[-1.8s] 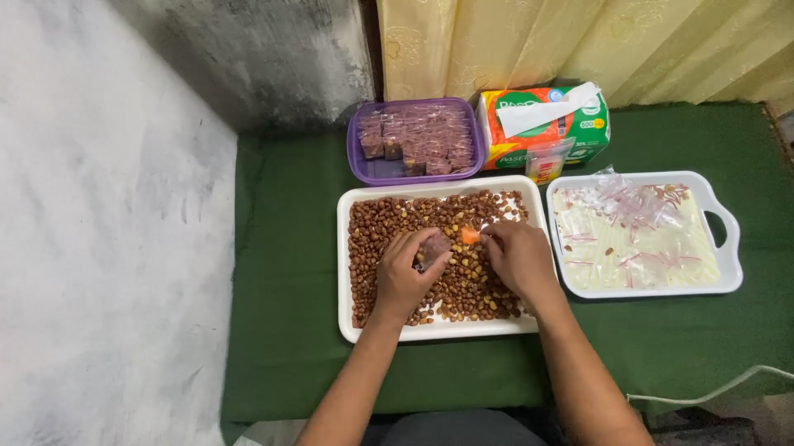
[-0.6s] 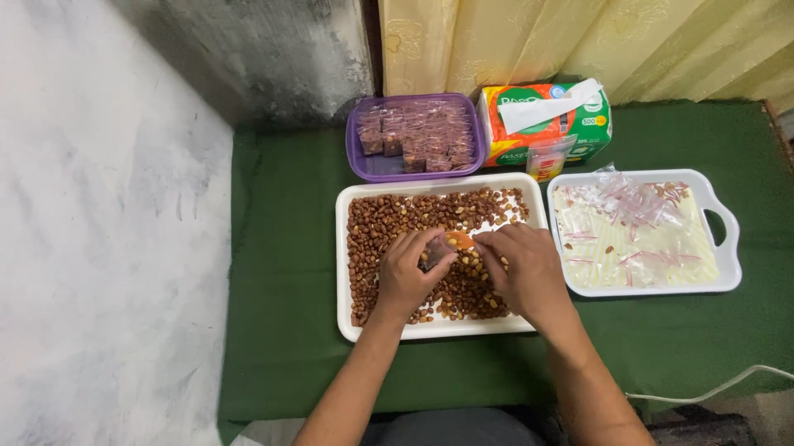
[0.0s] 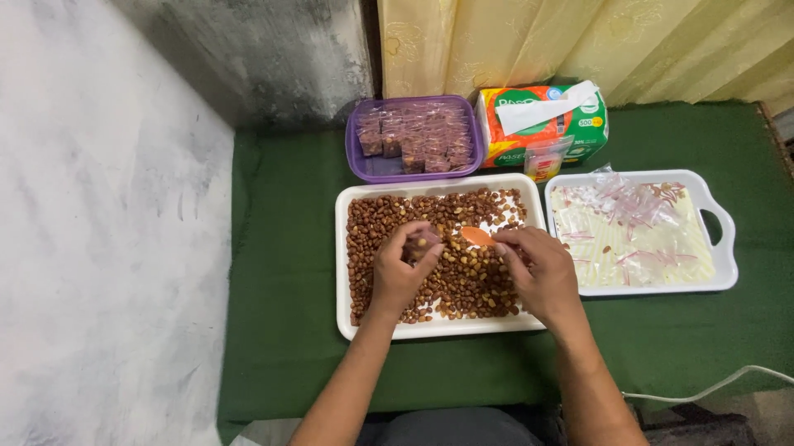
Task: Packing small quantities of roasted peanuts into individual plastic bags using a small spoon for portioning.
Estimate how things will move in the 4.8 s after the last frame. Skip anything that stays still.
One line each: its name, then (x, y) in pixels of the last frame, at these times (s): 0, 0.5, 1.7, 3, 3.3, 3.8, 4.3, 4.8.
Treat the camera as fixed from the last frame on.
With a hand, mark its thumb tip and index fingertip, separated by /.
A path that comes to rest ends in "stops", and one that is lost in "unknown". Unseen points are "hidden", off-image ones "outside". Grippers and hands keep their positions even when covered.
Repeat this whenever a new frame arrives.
small orange plastic spoon: (485, 239) (485, 248) (462, 228) (463, 237) (459, 240) (507, 237) (519, 218) (498, 232)
left hand: (444, 249)/(430, 227) (455, 256)/(438, 228) (425, 237)/(414, 217) (445, 256)/(428, 227) (444, 255)/(427, 227) (433, 244)/(418, 219) (433, 250)/(412, 218) (434, 252)/(414, 217)
right hand: (496, 246)/(489, 239) (497, 253)/(492, 248) (474, 231)/(468, 227) (472, 241)/(465, 236) (470, 244)/(465, 238) (517, 245)/(513, 238) (530, 226)/(525, 220) (509, 240)/(503, 234)

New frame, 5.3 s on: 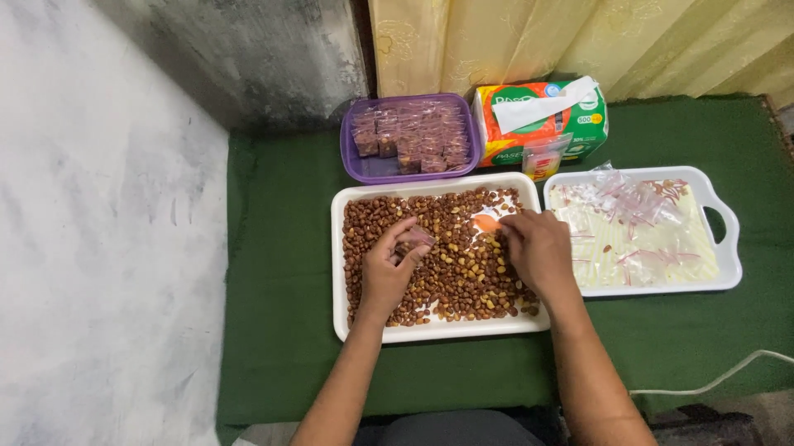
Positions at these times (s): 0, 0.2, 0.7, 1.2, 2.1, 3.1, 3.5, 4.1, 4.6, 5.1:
small orange plastic spoon: (494, 224) (475, 234) (484, 241) (459, 244) (469, 244) (469, 236) (486, 236) (457, 245) (465, 240) (499, 213)
small clear zip bag for peanuts: (412, 242) (412, 243) (420, 248) (426, 250) (428, 251) (415, 246) (423, 250) (427, 254) (425, 252) (427, 247)
left hand: (427, 246)/(413, 218) (434, 251)/(416, 220) (438, 255)/(424, 224) (444, 260)/(431, 229) (448, 263)/(435, 229) (437, 252)/(422, 227) (441, 258)/(427, 231) (446, 260)/(434, 234) (447, 264)/(434, 232) (439, 245)/(438, 234)
right hand: (504, 227)/(500, 228) (484, 236)/(480, 235) (498, 241)/(488, 239) (471, 247)/(463, 243) (484, 251)/(473, 246) (480, 234)/(472, 233) (498, 239)/(491, 237) (469, 246)/(461, 245) (480, 242)/(470, 237) (501, 231)/(498, 227)

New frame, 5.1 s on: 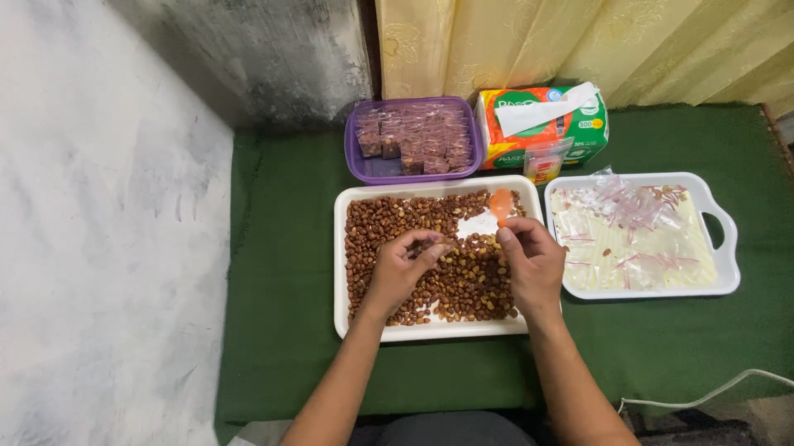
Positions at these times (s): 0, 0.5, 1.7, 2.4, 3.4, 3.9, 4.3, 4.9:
small clear zip bag for peanuts: (429, 248) (438, 239) (433, 236) stops
left hand: (441, 246)/(440, 235) (454, 238)/(453, 226) (449, 235)/(450, 223) (449, 235)/(448, 223) (451, 234)/(448, 220) (449, 234)/(445, 218) (449, 235)/(445, 216) (445, 233)/(439, 212)
right hand: (504, 233)/(500, 229) (484, 221)/(488, 222) (488, 222)/(494, 223) (484, 227)/(491, 227) (490, 223)/(494, 221) (489, 225)/(493, 222) (486, 226)/(492, 222) (477, 230)/(482, 228)

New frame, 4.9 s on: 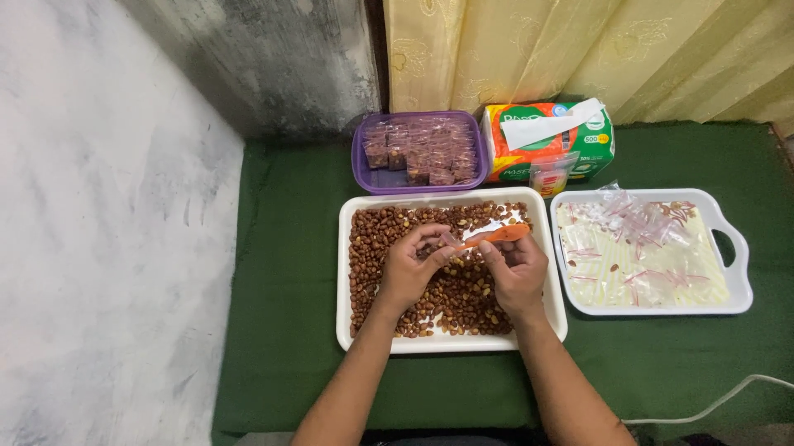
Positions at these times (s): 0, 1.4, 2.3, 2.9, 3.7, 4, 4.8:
small orange plastic spoon: (494, 237) (491, 244) (489, 240) (480, 243) (479, 246) (494, 223) (496, 234)
right hand: (483, 245)/(488, 243) (503, 248)/(498, 245) (507, 245)/(496, 241) (493, 248)/(490, 243) (494, 253)/(490, 248) (501, 234)/(498, 229) (495, 243)/(499, 247)

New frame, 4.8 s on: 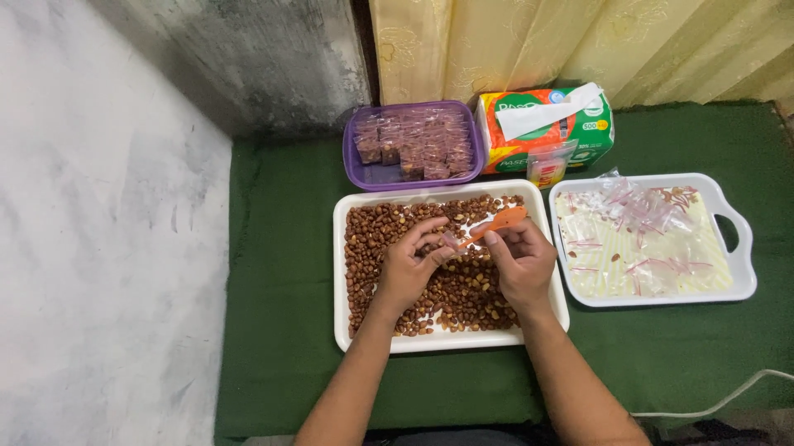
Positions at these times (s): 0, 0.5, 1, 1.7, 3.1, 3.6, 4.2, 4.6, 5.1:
small orange plastic spoon: (493, 225) (495, 225) (503, 220) (449, 237) (449, 237) (449, 237) hidden hidden hidden
left hand: (452, 247)/(446, 217) (453, 247)/(447, 217) (442, 240)/(432, 213) (455, 260)/(446, 220) (444, 243)/(433, 213) (447, 242)/(445, 236) (446, 238)/(438, 223) (445, 245)/(444, 239) (448, 246)/(445, 239)
right hand: (491, 235)/(495, 239) (492, 236)/(495, 234) (497, 225)/(499, 228) (458, 251)/(453, 248) (472, 235)/(468, 235) (467, 236)/(463, 237) (474, 234)/(470, 234) stops

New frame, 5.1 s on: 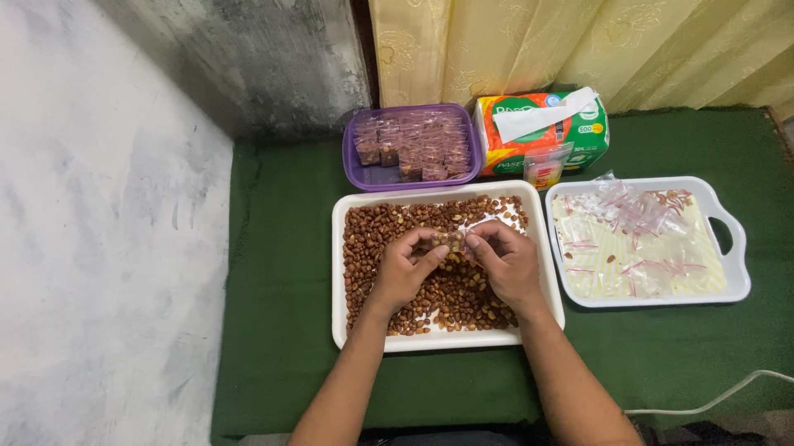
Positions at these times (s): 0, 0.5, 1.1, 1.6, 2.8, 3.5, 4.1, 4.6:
left hand: (445, 248)/(443, 241) (446, 249)/(445, 238) (442, 249)/(443, 239) (451, 251)/(448, 234) (442, 245)/(441, 233) (446, 249)/(436, 218) (446, 249)/(432, 212) (446, 254)/(430, 215)

